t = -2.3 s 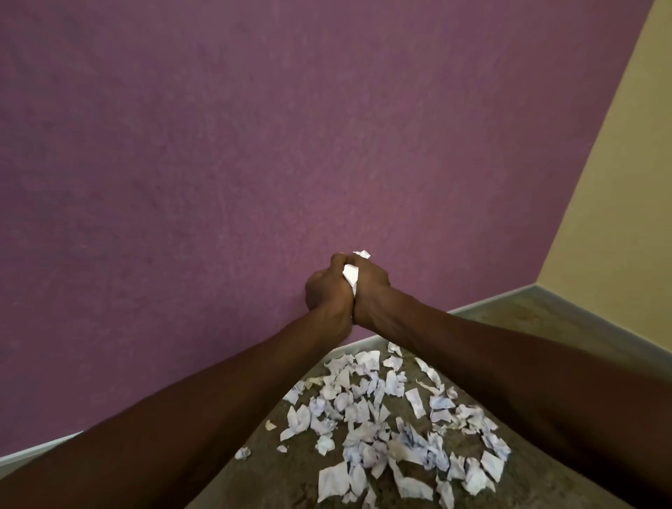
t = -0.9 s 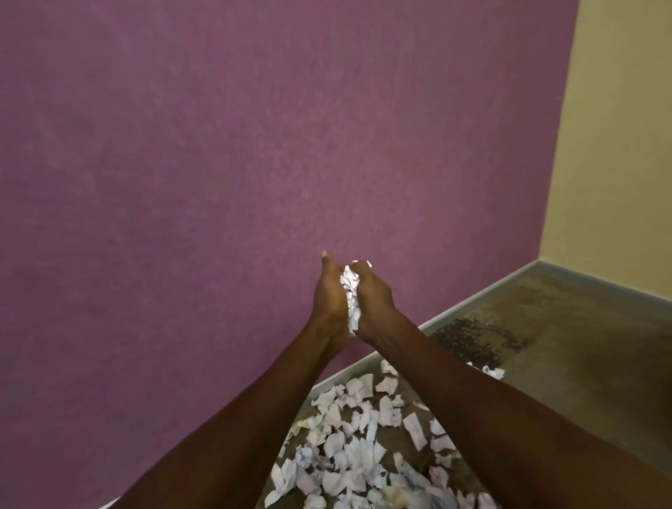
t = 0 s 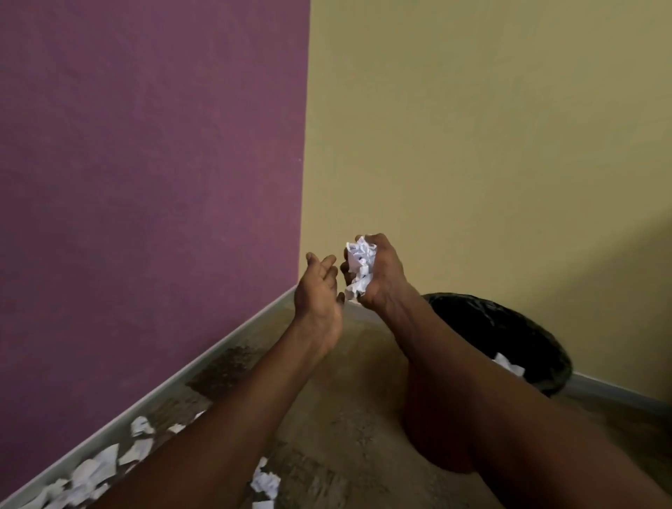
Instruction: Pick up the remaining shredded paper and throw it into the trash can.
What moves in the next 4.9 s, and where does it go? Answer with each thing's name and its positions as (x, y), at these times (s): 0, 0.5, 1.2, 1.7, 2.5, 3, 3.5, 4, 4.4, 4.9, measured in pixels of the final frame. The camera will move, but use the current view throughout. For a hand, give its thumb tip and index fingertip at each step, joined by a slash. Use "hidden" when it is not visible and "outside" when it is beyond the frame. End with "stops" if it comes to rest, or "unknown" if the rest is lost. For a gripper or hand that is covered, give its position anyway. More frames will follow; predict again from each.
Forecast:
wad of white paper scraps: (360, 264) (456, 335) hidden hidden hidden hidden hidden hidden hidden hidden
handful of white paper scraps: hidden hidden hidden (202, 477) outside outside (166, 457) (249, 344) (330, 303) (417, 296)
handful of white paper scraps: hidden hidden hidden (245, 472) outside outside (238, 436) (309, 334) (413, 296) hidden
left hand: (315, 255)/(337, 259) (375, 278)/(390, 286) (304, 322)/(320, 334) (228, 485)/(192, 449) outside outside (167, 438)/(151, 425) (250, 322)/(238, 318) (331, 286)/(325, 285) (415, 282)/(409, 285)
right hand: (361, 243)/(363, 252) (457, 293)/(474, 309) (342, 295)/(346, 314) outside/(245, 441) outside outside (219, 435)/(220, 426) (293, 326)/(294, 324) (399, 290)/(398, 285) (475, 279)/(470, 285)

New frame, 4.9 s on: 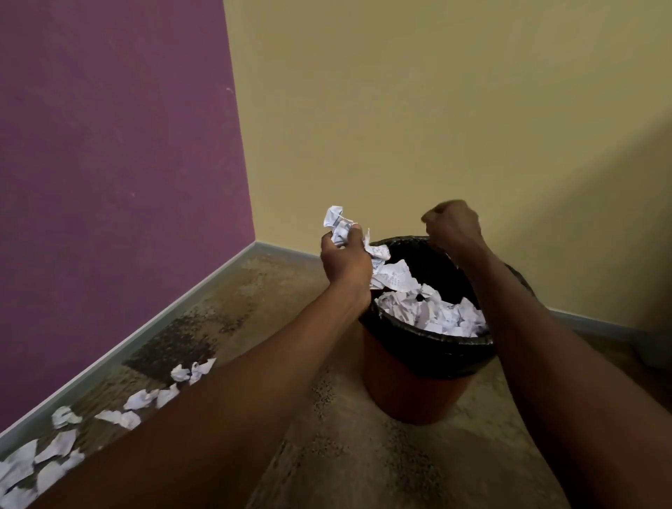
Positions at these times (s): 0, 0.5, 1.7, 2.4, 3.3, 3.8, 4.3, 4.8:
handful of white paper scraps: (359, 244) (409, 298) hidden hidden hidden hidden hidden hidden
handful of white paper scraps: hidden hidden hidden (158, 484) outside outside outside outside
left hand: (354, 227)/(349, 230) (406, 242)/(417, 247) (166, 450)/(172, 450) outside outside outside outside outside
right hand: (431, 217)/(426, 225) (432, 195)/(422, 203) (249, 449)/(244, 428) (155, 500)/(148, 501) outside outside outside outside

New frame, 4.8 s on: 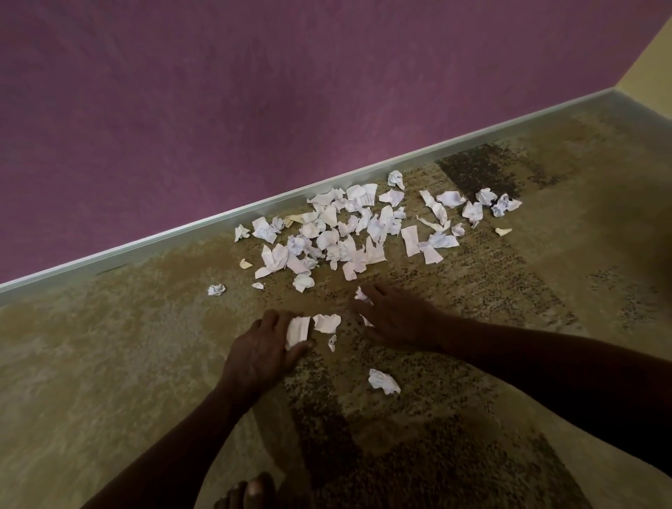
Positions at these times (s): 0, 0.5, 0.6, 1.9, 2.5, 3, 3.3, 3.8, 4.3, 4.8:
handful of white and cream paper scraps: (296, 331) (282, 312) (278, 303) (322, 310) (406, 231) (556, 124) outside outside hidden hidden
handful of white paper scraps: (363, 304) (381, 329) (378, 339) (422, 331) (485, 258) outside outside outside outside hidden
left hand: (311, 341)/(295, 313) (296, 308)/(287, 305) (290, 295)/(281, 298) (330, 307)/(332, 312) (418, 228)/(423, 244) (573, 126)/(585, 139) outside outside outside outside
right hand: (363, 326)/(357, 304) (359, 331)/(362, 327) (356, 356)/(355, 347) (413, 331)/(412, 327) (461, 260)/(464, 254) (633, 152)/(634, 147) outside outside outside outside

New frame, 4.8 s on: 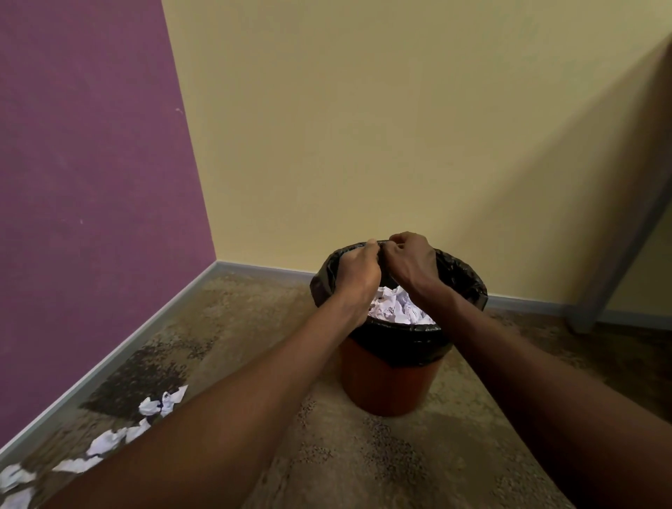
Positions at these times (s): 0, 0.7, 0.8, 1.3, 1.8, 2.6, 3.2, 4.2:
handful of white paper scraps: hidden hidden hidden outside outside outside outside (201, 287)
handful of white paper scraps: hidden hidden hidden outside outside outside outside (257, 253)
left hand: (374, 242)/(390, 257) (110, 401)/(123, 386) (23, 455)/(36, 442) outside outside outside outside (211, 267)/(213, 294)
right hand: (391, 245)/(384, 251) (236, 297)/(229, 297) (197, 335)/(187, 334) outside outside outside outside (255, 267)/(256, 252)

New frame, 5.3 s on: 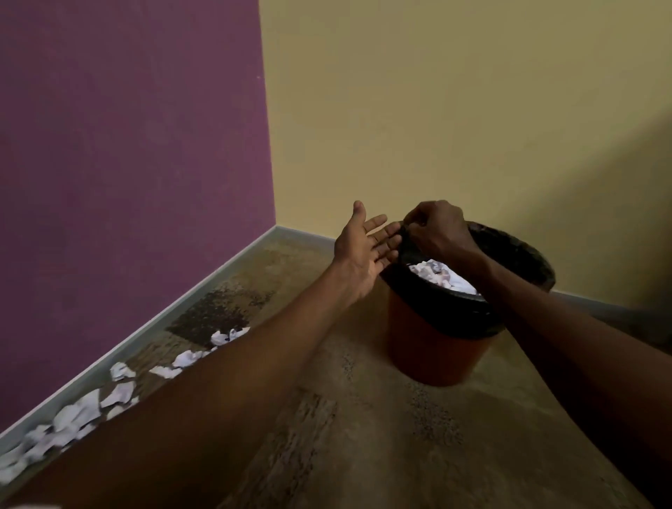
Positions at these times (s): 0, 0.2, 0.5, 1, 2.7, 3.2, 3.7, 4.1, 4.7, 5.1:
handful of white paper scraps: (187, 415) (187, 415) (187, 415) (187, 415) (199, 423) (238, 336) (364, 238) (444, 266) hidden hidden
handful of white paper scraps: (228, 336) (228, 336) (228, 336) (228, 336) (253, 378) (285, 296) (396, 219) (467, 254) hidden hidden
left hand: (362, 203)/(392, 219) (307, 241)/(327, 249) (222, 351)/(228, 352) (192, 454)/(170, 400) (196, 431)/(198, 415) (231, 310)/(242, 318) (353, 218)/(361, 219) (443, 208)/(436, 228) (337, 230)/(360, 244) (215, 389)/(210, 386)
right hand: (417, 225)/(409, 222) (360, 228)/(353, 229) (291, 288)/(284, 292) (244, 367)/(240, 343) (250, 375)/(252, 370) (276, 297)/(282, 305) (391, 209)/(386, 218) (475, 213)/(475, 229) (404, 204)/(399, 211) (279, 275)/(281, 283)

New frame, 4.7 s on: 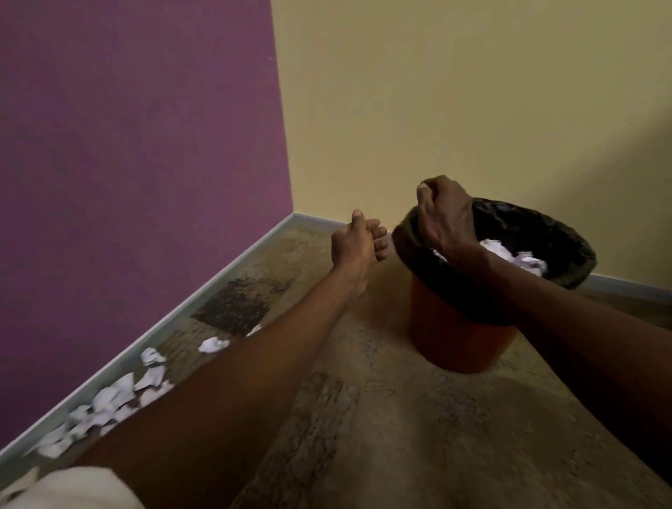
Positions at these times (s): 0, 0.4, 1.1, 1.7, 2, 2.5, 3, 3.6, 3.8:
small bunch of white paper scraps: (248, 351) (248, 351) (246, 369) (263, 322) (217, 325) (212, 342) (200, 386) (228, 414) (243, 410)
left hand: (358, 213)/(382, 227) (240, 374)/(235, 371) (210, 442)/(207, 421) (205, 446)/(200, 413) (205, 440)/(204, 422) (198, 439)/(195, 413) (204, 440)/(202, 416) (152, 470)/(130, 461) (138, 484)/(130, 472)
right hand: (428, 184)/(422, 192) (298, 261)/(301, 270) (242, 373)/(239, 369) (250, 338)/(249, 344) (223, 312)/(216, 317) (201, 361)/(217, 344) (191, 399)/(198, 377) (216, 415)/(233, 414) (233, 417)/(247, 415)

